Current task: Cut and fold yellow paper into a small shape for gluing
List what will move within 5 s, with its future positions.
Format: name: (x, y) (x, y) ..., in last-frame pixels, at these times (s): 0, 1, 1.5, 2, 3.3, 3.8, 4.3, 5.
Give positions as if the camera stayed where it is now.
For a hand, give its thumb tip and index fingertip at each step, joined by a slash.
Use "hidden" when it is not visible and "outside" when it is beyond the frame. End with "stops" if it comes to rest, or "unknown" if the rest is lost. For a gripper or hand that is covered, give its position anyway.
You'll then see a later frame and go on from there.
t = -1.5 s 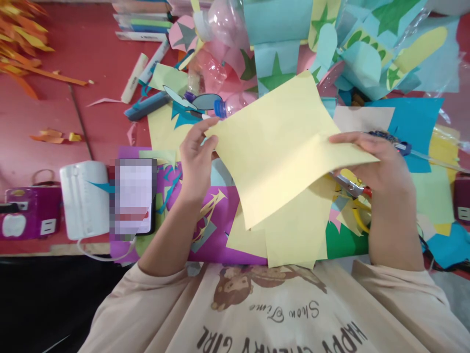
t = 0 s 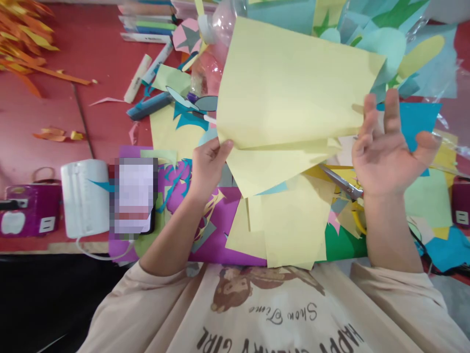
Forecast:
large yellow paper sheet: (290, 103) (323, 121) (284, 122) (228, 124) (232, 111) (243, 108) (253, 110) (252, 110)
scissors with yellow and red handles: (351, 190) (351, 190) (351, 190) (359, 199) hidden hidden (337, 219) (335, 219)
left hand: (235, 140)/(229, 157) (222, 172)/(252, 168) (232, 165)/(237, 167) (200, 181)/(204, 179) (231, 178)/(231, 179) (229, 179)/(233, 168) (228, 177)/(231, 175) (228, 179)/(231, 183)

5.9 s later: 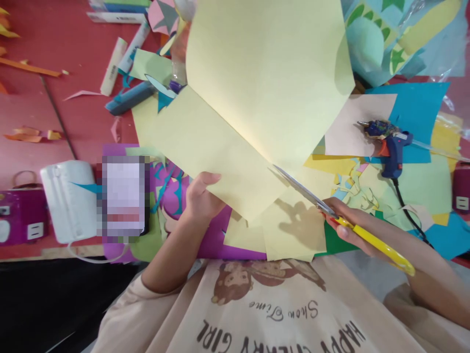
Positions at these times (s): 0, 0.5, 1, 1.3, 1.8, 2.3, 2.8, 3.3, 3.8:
large yellow paper sheet: (253, 103) (256, 103) (255, 104) (255, 104) (256, 105) (263, 105) (269, 109) (272, 109) (280, 114)
scissors with yellow and red handles: (334, 215) (325, 211) (320, 208) (318, 208) (318, 208) (323, 212) (318, 208) (315, 208) (323, 213)
left hand: (219, 175)/(228, 174) (225, 181)/(227, 182) (224, 182)/(229, 180) (225, 183)/(232, 174) (225, 182)/(232, 174) (225, 183)/(235, 177) (230, 186)/(226, 187) (230, 188)/(227, 190) (210, 174)/(223, 158)
right hand: (330, 225)/(324, 221) (323, 218)/(318, 222) (316, 218)/(314, 220) (314, 216)/(313, 218) (312, 216)/(310, 217) (322, 223)/(317, 223) (313, 215)/(311, 220) (311, 215)/(305, 216) (318, 219)/(317, 222)

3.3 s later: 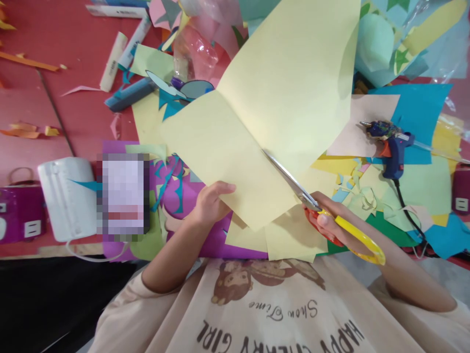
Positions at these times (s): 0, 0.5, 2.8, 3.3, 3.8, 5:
large yellow paper sheet: (275, 108) (284, 113) (290, 123) (290, 123) (291, 123) (296, 123)
left hand: (232, 187)/(228, 189) (212, 172)/(225, 156) (247, 179)/(238, 167) (247, 178)/(239, 165) (246, 177)/(237, 173) (250, 186)/(245, 178)
right hand: (314, 214)/(307, 216) (320, 219)/(319, 222) unknown

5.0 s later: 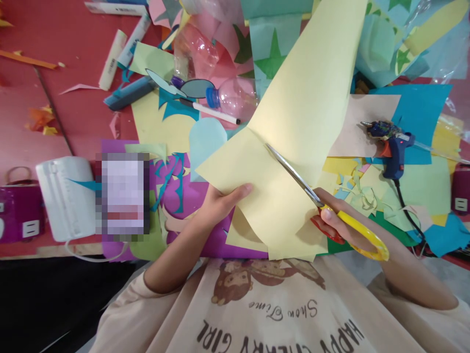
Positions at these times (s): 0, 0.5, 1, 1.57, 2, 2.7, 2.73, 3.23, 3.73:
large yellow paper sheet: (297, 123) (300, 122) (301, 117) (294, 117) (301, 126) (308, 126) (308, 126) (312, 121) (319, 116)
scissors with yellow and red handles: (321, 205) (320, 205) (319, 204) (324, 209) (314, 203) (311, 199) stops
left hand: (251, 186)/(246, 178) (251, 185)/(245, 174) (246, 178)/(243, 164) (239, 169)/(233, 161) (244, 175)/(242, 169) (246, 177)/(244, 167) stops
right hand: (317, 209)/(314, 214) (313, 209)/(311, 212) (314, 209)/(310, 211) (322, 218)/(318, 221) (307, 210)/(302, 209) unknown

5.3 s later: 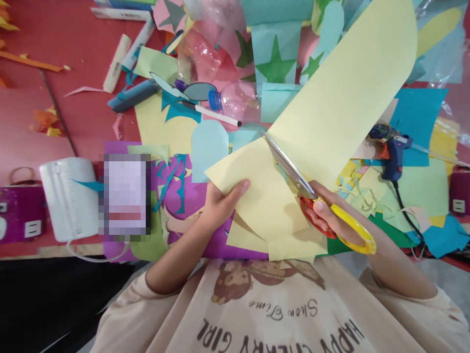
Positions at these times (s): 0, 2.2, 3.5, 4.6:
large yellow paper sheet: (334, 108) (280, 214) stops
small yellow paper rectangle: hidden (230, 165) (270, 190) (270, 191)
scissors with yellow and red handles: (316, 198) (352, 190) (360, 184) (360, 184)
left hand: (248, 181)/(246, 172) (224, 157)/(224, 155) (271, 163)/(267, 157) (271, 167)/(267, 163)
right hand: (312, 202)/(307, 208) (343, 201)/(352, 189) (293, 144)/(299, 152) (302, 152)/(303, 155)

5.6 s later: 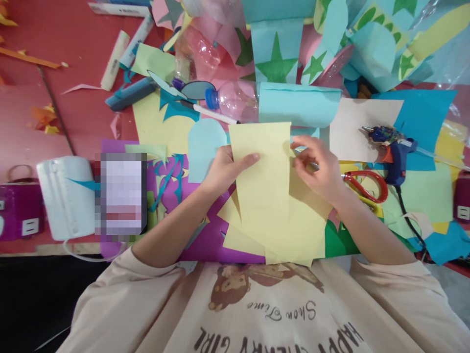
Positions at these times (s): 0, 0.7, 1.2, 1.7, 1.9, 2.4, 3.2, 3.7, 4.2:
small yellow paper rectangle: (263, 176) (265, 161) (274, 176) (274, 178) stops
left hand: (260, 155)/(258, 154) (232, 136)/(257, 144) (272, 173)/(273, 164) (269, 165)/(266, 146) (267, 164)/(265, 153) (267, 164)/(266, 152) (266, 164)/(269, 156) stops
right hand: (298, 160)/(290, 146) (283, 174)/(300, 184) (291, 163)/(301, 145) (287, 166)/(289, 156) stops

